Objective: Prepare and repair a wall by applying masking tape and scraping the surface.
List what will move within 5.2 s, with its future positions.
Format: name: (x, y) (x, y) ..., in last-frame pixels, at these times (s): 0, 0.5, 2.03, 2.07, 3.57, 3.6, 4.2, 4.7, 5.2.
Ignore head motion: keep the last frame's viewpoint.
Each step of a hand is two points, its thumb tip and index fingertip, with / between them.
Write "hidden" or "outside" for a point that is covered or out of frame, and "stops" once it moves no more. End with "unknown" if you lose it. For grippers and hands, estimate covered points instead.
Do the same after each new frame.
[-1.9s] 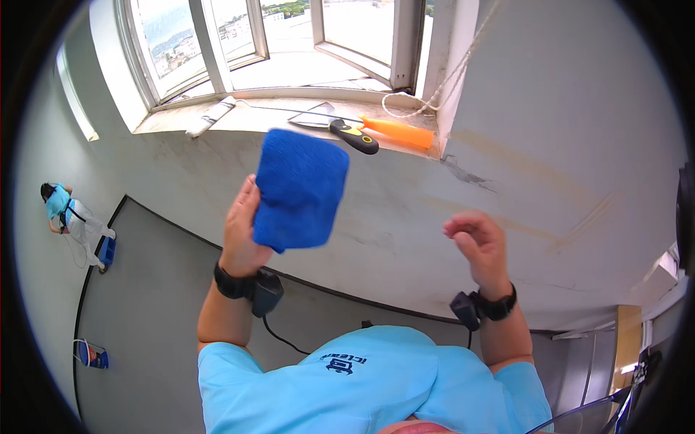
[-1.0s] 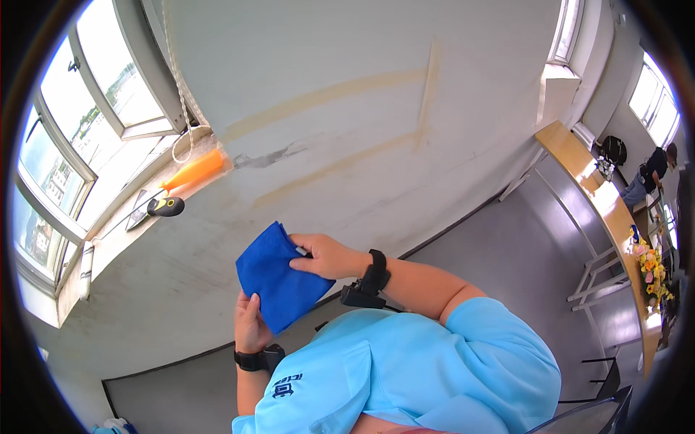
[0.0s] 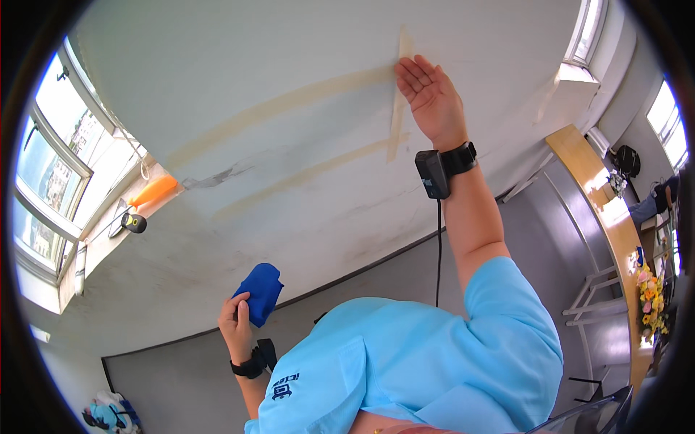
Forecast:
blue folded cloth: (261, 292) (294, 278) (112, 305) (112, 310) (128, 415) (127, 416) (93, 250) (114, 224) (114, 224)
paint roller with orange handle: (114, 220) (114, 220) (114, 220) (114, 220) (139, 309) (149, 315) (299, 306) (307, 304) (250, 331)
scraper with black and yellow handle: (126, 221) (126, 221) (126, 221) (126, 221) (169, 305) (179, 308) (339, 303) (362, 299) (339, 298)
left hand: (243, 302)/(247, 297) (277, 291)/(279, 284) (100, 317)/(91, 309) (101, 322)/(93, 313) (134, 433)/(130, 427) outside/(131, 430) (81, 269)/(79, 262) (168, 293)/(151, 289) (320, 334)/(308, 319)
right hand: (441, 68)/(418, 59) (408, 116)/(387, 119) (161, 237)/(138, 224) (159, 237)/(137, 222) (199, 290)/(182, 281) (211, 297)/(195, 288) (358, 307)/(355, 295) (387, 302)/(387, 290) (373, 297)/(362, 291)

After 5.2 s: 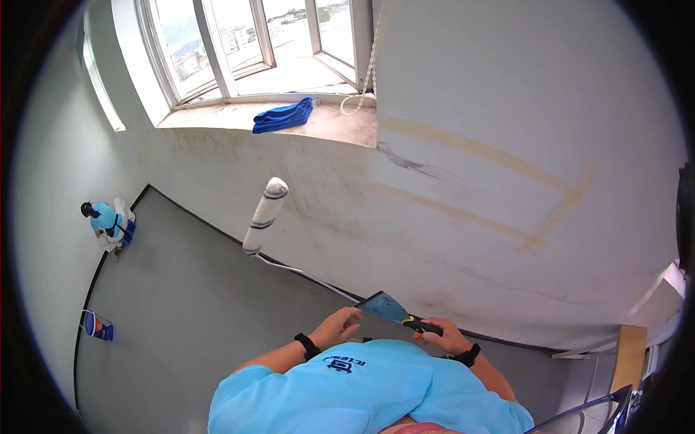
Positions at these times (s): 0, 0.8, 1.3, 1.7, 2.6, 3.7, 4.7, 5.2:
paint roller with orange handle: (315, 280) (314, 238) (271, 237) (193, 236) (247, 183) (265, 147) (272, 153) (274, 156)
scraper with black and yellow handle: (402, 317) (415, 302) (479, 267) (528, 254) (442, 214) (402, 190) (402, 198) (403, 202)
left hand: (358, 328)/(360, 311) (407, 321)/(416, 310) (342, 295)/(341, 288) (291, 283)/(287, 270) (281, 278)/(289, 271) (275, 235)/(286, 231) (275, 242)/(285, 237) (275, 244)/(286, 239)
right hand: (423, 336)/(418, 327) (437, 326)/(417, 318) (478, 301)/(473, 287) (517, 285)/(518, 269) (438, 255)/(448, 235) (387, 229)/(403, 212) (389, 231)/(402, 214) unknown

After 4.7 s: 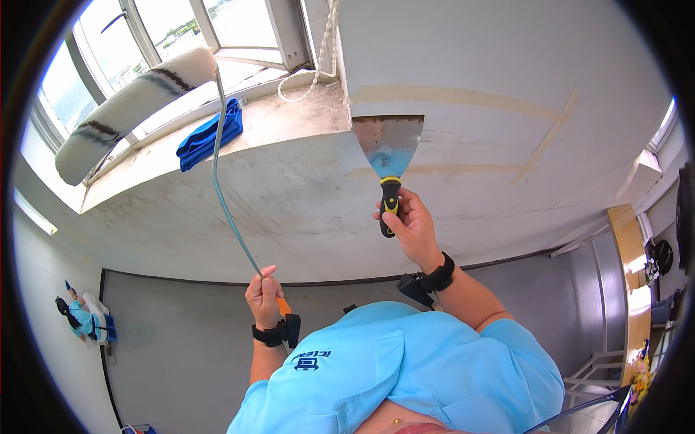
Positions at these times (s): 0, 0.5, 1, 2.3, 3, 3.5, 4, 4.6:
scraper with black and yellow handle: (390, 175) (390, 178) (390, 182) (393, 180) (395, 178) (396, 178) (390, 205) (391, 190)

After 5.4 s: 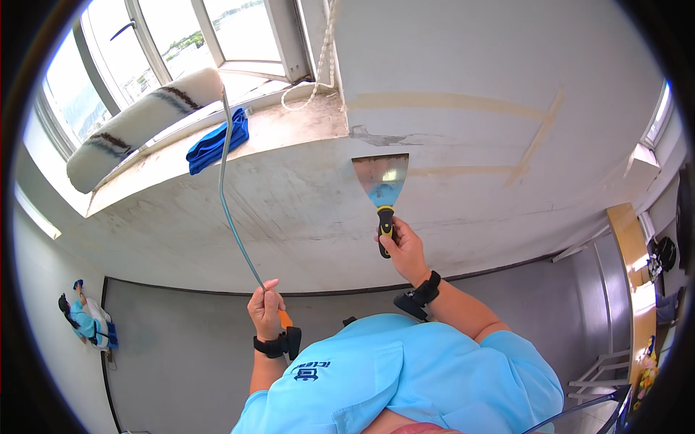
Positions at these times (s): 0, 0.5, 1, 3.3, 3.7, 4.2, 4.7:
paint roller with orange handle: (220, 193) (221, 195) (225, 191) (226, 190) (230, 187) (229, 180) (237, 178)
scraper with black and yellow handle: (384, 204) (386, 208) (385, 215) (410, 200) (412, 199) (436, 182) (435, 169)
right hand: (382, 237)/(386, 218) (382, 240)/(385, 223) (383, 244)/(385, 229) (409, 234)/(409, 215) (410, 234)/(410, 214) (432, 219)/(437, 198) (435, 207)/(439, 182)

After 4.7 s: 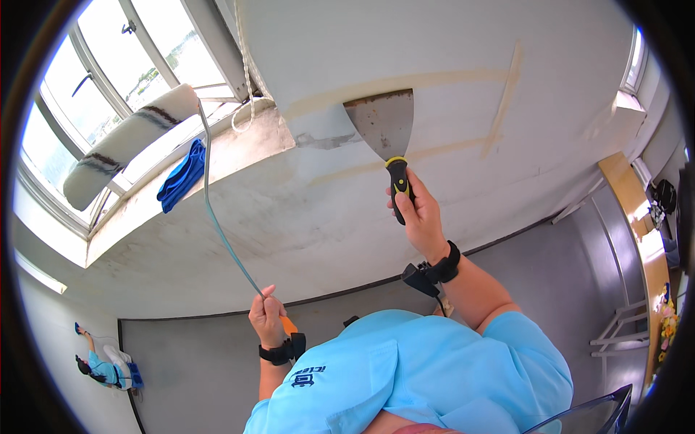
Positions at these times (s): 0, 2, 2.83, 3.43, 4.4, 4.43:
paint roller with orange handle: (207, 203) hidden (222, 199) (220, 193) (206, 202) (206, 201)
scraper with black and yellow handle: (393, 155) (395, 189) (416, 174) (425, 147) (418, 170) (419, 171)
right hand: (399, 194)/(400, 168) (394, 223)/(402, 204) (415, 211)/(425, 189) (426, 186)/(438, 161) (419, 205)/(431, 184) (419, 206)/(431, 185)

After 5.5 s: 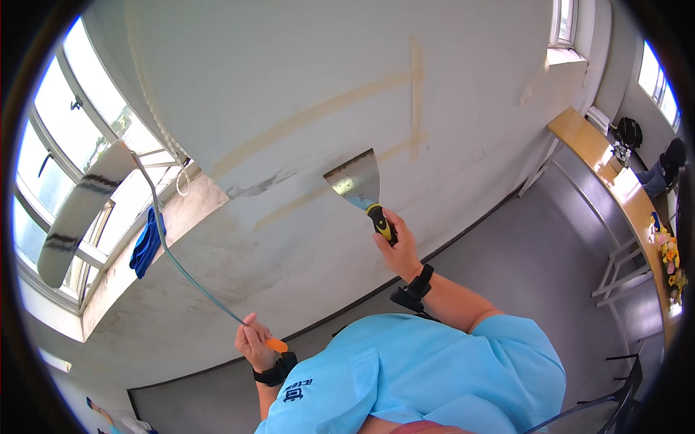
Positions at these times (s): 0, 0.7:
paint roller with orange handle: (166, 251) (142, 261)
scraper with black and yellow handle: (368, 203) (365, 161)
right hand: (378, 234)/(385, 210) (376, 199)/(382, 169)

